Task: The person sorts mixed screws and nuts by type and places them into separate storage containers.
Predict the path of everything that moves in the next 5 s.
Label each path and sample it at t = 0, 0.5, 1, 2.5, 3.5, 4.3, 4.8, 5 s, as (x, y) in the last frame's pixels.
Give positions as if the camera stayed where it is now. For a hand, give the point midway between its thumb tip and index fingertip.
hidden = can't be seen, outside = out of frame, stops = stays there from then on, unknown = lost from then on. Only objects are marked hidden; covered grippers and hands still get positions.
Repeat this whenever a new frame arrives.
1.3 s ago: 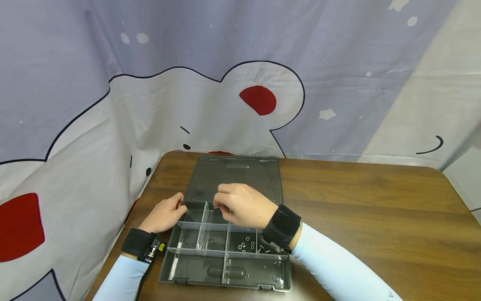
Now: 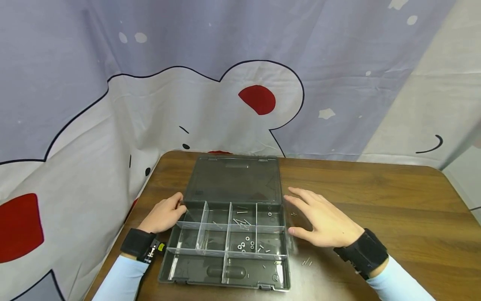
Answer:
long silver screw: hidden (320, 237) (319, 237) (263, 216) hidden (216, 239) stops
right hand: (283, 211) (310, 234) (315, 237) (262, 217) (208, 231) (285, 200) (287, 211) (289, 213)

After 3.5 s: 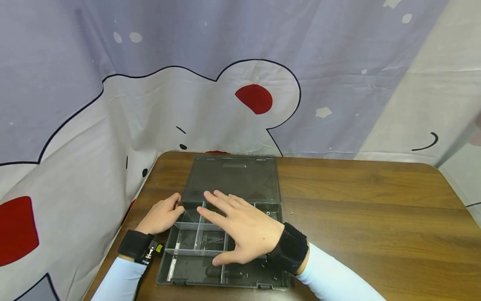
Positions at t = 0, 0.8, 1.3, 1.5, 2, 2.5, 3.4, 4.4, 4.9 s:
small silver screw: (292, 212) (292, 212) (292, 212) (291, 213) (294, 216) (296, 215) (232, 220) hidden hidden
right hand: (206, 232) (283, 199) (285, 210) (287, 212) (296, 219) (299, 216) (240, 220) (201, 266) (280, 233)

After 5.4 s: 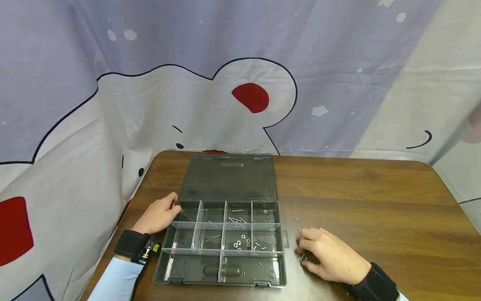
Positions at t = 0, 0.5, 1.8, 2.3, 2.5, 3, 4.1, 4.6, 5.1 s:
medium silver screw: (301, 258) (303, 256) (266, 220) (207, 225) (208, 230) (212, 244) stops
short silver screw: hidden hidden hidden hidden hidden hidden (283, 210) (290, 217) (273, 217)
right hand: (297, 255) (304, 254) (263, 219) (210, 224) (198, 229) (227, 214) (279, 210) (288, 215) (271, 219)

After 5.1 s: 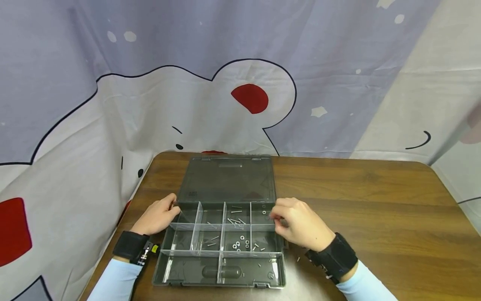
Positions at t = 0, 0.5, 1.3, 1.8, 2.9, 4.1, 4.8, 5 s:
short silver screw: (273, 218) (209, 249) (204, 259) (201, 266) stops
short silver screw: (297, 220) (297, 220) (297, 220) (297, 219) (296, 219) (258, 230) (197, 260) (197, 261)
right hand: (271, 220) (213, 247) (193, 271) (262, 224) (291, 218) (258, 230) (201, 259) (196, 262)

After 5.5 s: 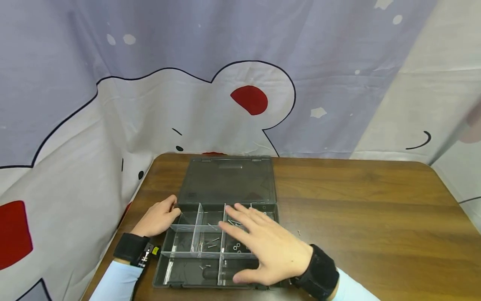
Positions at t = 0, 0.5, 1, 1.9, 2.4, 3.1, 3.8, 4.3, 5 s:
short silver screw: (298, 232) (299, 232) (299, 231) (287, 225) (220, 235) (181, 254) (200, 270) stops
right hand: (225, 246) (286, 222) (294, 231) (284, 224) (225, 234) (188, 255) (216, 251) (286, 227) (302, 245)

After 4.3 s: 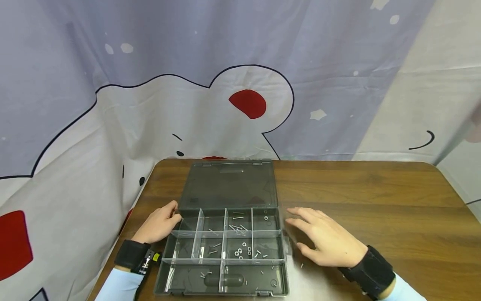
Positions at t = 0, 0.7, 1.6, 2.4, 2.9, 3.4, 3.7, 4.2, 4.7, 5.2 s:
short silver screw: hidden (307, 251) (253, 236) (227, 256) (210, 268) stops
small silver screw: (301, 266) (301, 266) (301, 266) (301, 266) (301, 266) (301, 266) (301, 266) (301, 266) (301, 266) (273, 254)
right hand: (287, 231) (305, 249) (255, 236) (190, 268) (222, 257) (282, 240) (294, 251) (299, 263) (301, 264) (280, 252)

